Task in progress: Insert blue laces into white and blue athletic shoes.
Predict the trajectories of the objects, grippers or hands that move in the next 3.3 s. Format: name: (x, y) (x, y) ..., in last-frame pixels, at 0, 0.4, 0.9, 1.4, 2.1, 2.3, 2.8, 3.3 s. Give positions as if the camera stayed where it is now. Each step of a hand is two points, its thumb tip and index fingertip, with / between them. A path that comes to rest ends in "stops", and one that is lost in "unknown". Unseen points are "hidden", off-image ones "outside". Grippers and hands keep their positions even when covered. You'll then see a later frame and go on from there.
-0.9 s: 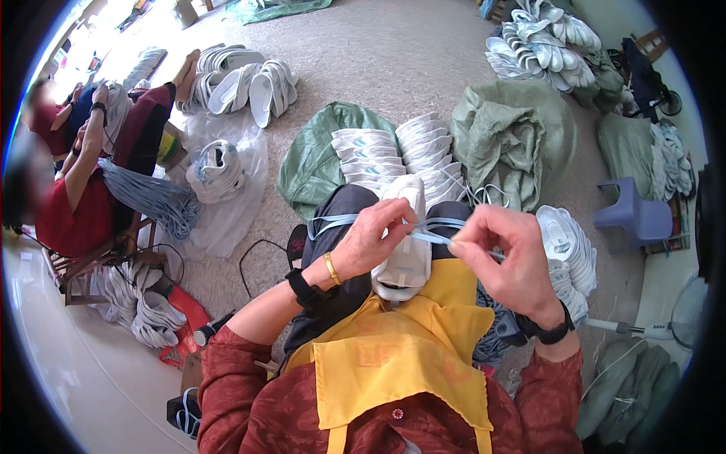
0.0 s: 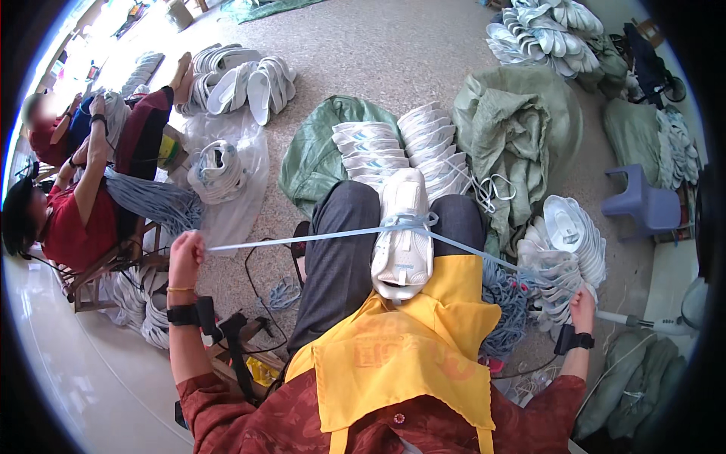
blue shoelace: (406, 225) (406, 224) (409, 224) (409, 224) (415, 229) (416, 229) (419, 227) (422, 233)
left hand: (202, 226)/(201, 238) (365, 229)/(356, 217) (388, 240)/(379, 234) (395, 234)/(387, 228) (401, 226)/(395, 221) (405, 226)/(398, 221) (411, 223)/(397, 219) (416, 225)/(398, 219)
right hand: (578, 277)/(577, 279) (465, 237)/(463, 231) (442, 237)/(445, 236) (461, 271)/(466, 273) (488, 310)/(493, 312) (480, 300)/(483, 299) (437, 227)/(435, 217) (432, 230)/(431, 219)

